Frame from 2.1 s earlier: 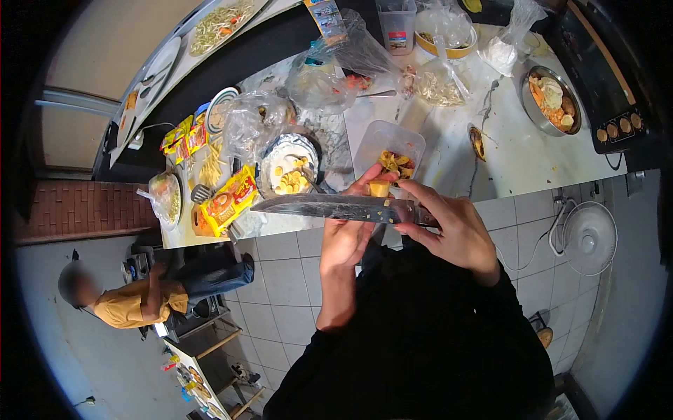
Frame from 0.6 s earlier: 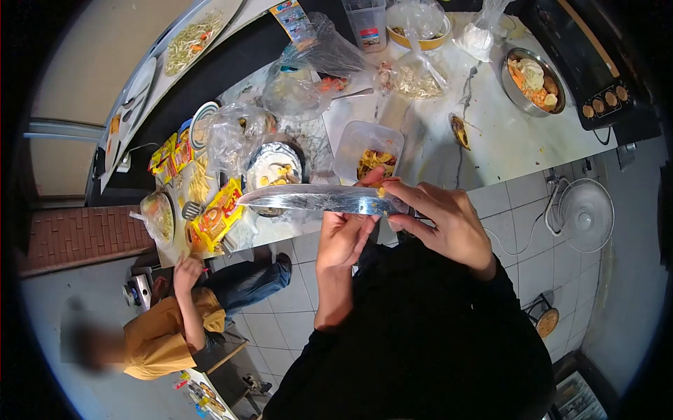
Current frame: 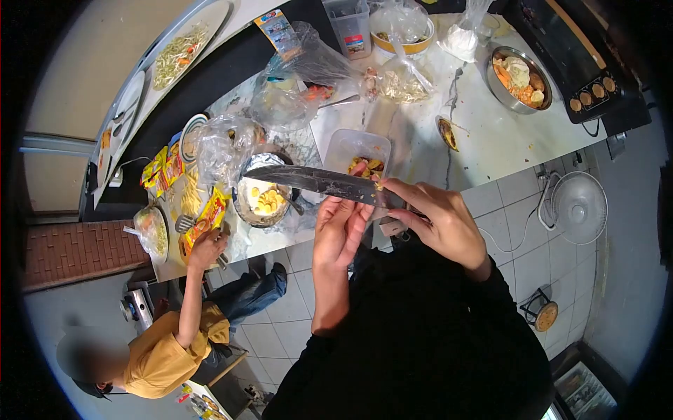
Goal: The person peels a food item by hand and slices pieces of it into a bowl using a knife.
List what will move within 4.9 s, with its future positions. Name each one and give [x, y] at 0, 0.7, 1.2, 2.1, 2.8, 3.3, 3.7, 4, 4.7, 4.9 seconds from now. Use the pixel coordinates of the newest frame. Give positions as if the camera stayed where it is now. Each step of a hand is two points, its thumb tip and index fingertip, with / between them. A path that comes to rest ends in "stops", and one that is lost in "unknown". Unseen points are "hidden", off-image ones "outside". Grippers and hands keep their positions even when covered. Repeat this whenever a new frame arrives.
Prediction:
large kitchen knife: [334, 186] [342, 161] [340, 157] [427, 188] [379, 146] [364, 160] [329, 158] [325, 152] [248, 206] [215, 196]
short peeled banana piece: [365, 175] [351, 185] [346, 186] [332, 184] [345, 187] [331, 187] [303, 183] [292, 179] [228, 198] [223, 204]
left hand: [354, 192]/[360, 167] [339, 190]/[348, 170] [336, 190]/[344, 168] [324, 187]/[331, 167] [335, 190]/[341, 169] [320, 193]/[325, 168] [298, 193]/[295, 167] [299, 188]/[281, 172] [234, 205]/[221, 193] [228, 213]/[217, 200]
right hand: [396, 217]/[388, 178] [391, 194]/[385, 159] [389, 188]/[388, 165] [448, 199]/[447, 204] [429, 191]/[425, 181] [407, 201]/[412, 183] [372, 203]/[379, 184] [369, 189]/[369, 166] [259, 216]/[259, 199] [239, 222]/[239, 201]

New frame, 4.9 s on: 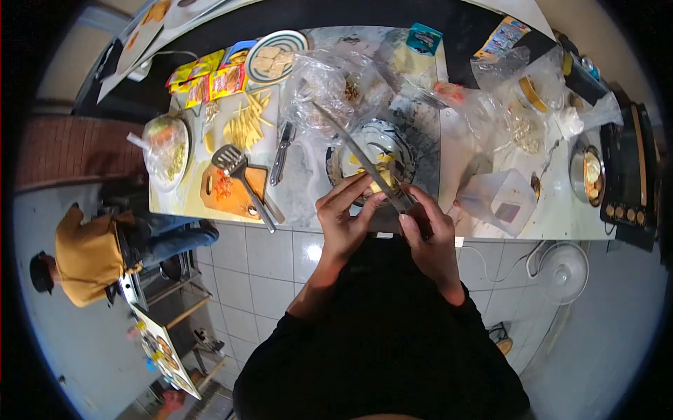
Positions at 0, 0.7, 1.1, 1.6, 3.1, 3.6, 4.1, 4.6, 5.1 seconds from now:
large kitchen knife: [366, 164] [330, 183] [327, 184] [345, 168] [361, 156] [345, 164] [346, 161] [348, 158] [353, 152]
short peeled banana piece: [381, 183] [346, 203] [345, 211] [360, 198] [356, 173] [362, 183] [366, 178] [367, 176] [359, 174]
left hand: [382, 195]/[375, 174] [348, 213]/[347, 195] [346, 220]/[344, 203] [358, 208]/[358, 192] [354, 181]/[352, 171] [363, 184]/[360, 172] [366, 185]/[362, 173] [366, 184]/[364, 171] [355, 181]/[356, 171]
right hand: [402, 217]/[409, 190] [363, 229]/[368, 198] [361, 230]/[365, 203] [374, 214]/[374, 195] [390, 181]/[387, 169] [384, 191]/[383, 171] [384, 189]/[382, 177] [383, 187]/[382, 176] [385, 179]/[383, 172]

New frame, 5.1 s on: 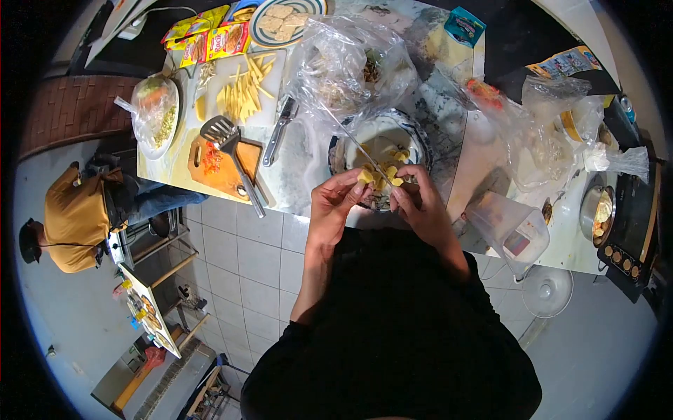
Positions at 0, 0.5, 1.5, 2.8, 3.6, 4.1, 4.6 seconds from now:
large kitchen knife: [363, 150] [372, 156] [374, 158] [357, 156] [366, 151] [353, 155] [353, 154]

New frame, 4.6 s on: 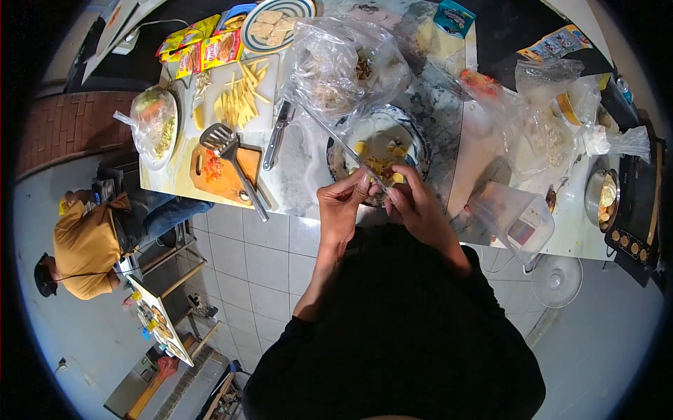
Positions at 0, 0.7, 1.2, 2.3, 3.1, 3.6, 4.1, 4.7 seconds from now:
large kitchen knife: [349, 152] [354, 152] [356, 147] [395, 131] [583, 290] [549, 343] [528, 354] [524, 349]
small banana with blackened skin: [551, 199] [551, 199] [551, 199] [551, 199] [551, 199] [549, 203] [542, 181] [540, 190]
left hand: [366, 180]/[367, 167] [373, 181]/[374, 168] [374, 180]/[372, 161] [370, 167]/[372, 155] [550, 234]/[562, 223] [557, 250]/[564, 248] [545, 226]/[550, 221] [549, 225]/[551, 213]
right hand: [392, 192]/[389, 173] [391, 189]/[393, 167] [396, 189]/[397, 171] [421, 179]/[426, 157] [556, 318]/[563, 307] [530, 359]/[533, 351] [504, 369]/[508, 363] [502, 365]/[507, 358]

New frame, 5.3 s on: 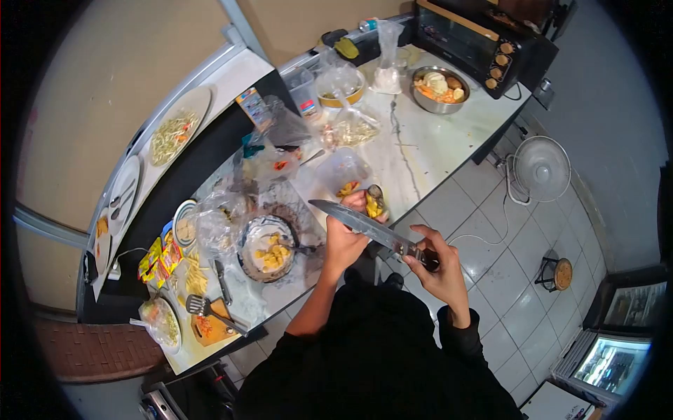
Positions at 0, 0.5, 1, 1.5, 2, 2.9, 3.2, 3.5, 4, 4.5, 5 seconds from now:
large kitchen knife: [373, 230] [308, 218] [298, 213] [301, 195] [301, 184] [297, 186] [300, 181] [303, 182] [312, 172] [335, 156] [309, 158]
small banana with blackened skin: [374, 203] [343, 214] [339, 215] [340, 201] [339, 197] [340, 201] [341, 207] [342, 201] [339, 201] [327, 192] [322, 191]
left hand: [385, 221]/[368, 195] [332, 236]/[322, 209] [323, 233]/[316, 208] [326, 211]/[321, 191] [328, 205]/[324, 189] [328, 209]/[322, 192] [334, 210]/[328, 198] [332, 205]/[325, 190] [331, 199]/[334, 191] [308, 180]/[323, 173] [308, 186]/[308, 174]
right hand: [406, 259]/[415, 231] [340, 248]/[348, 213] [329, 242]/[336, 208] [334, 217]/[340, 186] [333, 203]/[336, 176] [326, 207]/[333, 188] [329, 204]/[333, 176] [332, 210]/[340, 180] [338, 199]/[346, 183] [353, 175]/[355, 173] [339, 183]/[341, 167]

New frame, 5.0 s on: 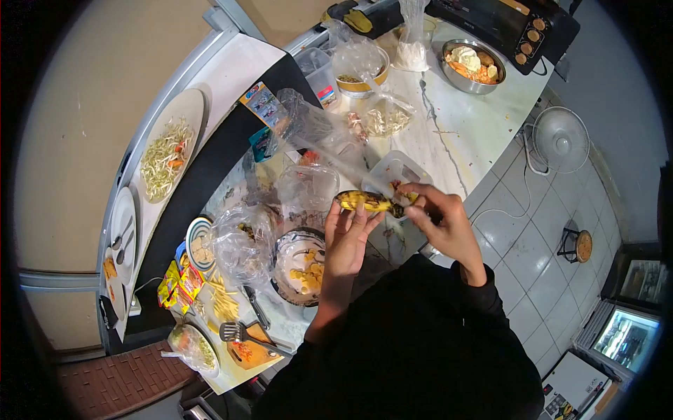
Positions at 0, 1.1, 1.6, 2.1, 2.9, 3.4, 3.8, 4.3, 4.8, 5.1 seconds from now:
large kitchen knife: [363, 178] [361, 193] [375, 173] [354, 214] [383, 150] [399, 146] [392, 161] [378, 201] [370, 193] [375, 189]
small banana with blackened skin: [366, 202] [367, 215] [372, 221] [367, 205] [379, 222] [370, 221] [371, 218] [372, 210] [376, 208] [379, 212]
left hand: [361, 211]/[356, 192] [373, 222]/[364, 203] [365, 236]/[367, 204] [356, 209]/[367, 186] [365, 219]/[385, 206] [360, 219]/[377, 202] [360, 220]/[371, 201] [366, 216]/[368, 197] [371, 215]/[369, 189] [375, 218]/[373, 194]
right hand: [408, 211]/[406, 188] [400, 225]/[397, 199] [410, 209]/[395, 198] [396, 236]/[386, 218] [419, 186]/[407, 174] [427, 178]/[418, 170] [419, 189]/[414, 179] [407, 227]/[400, 205] [404, 239]/[399, 214] [407, 235]/[400, 213]

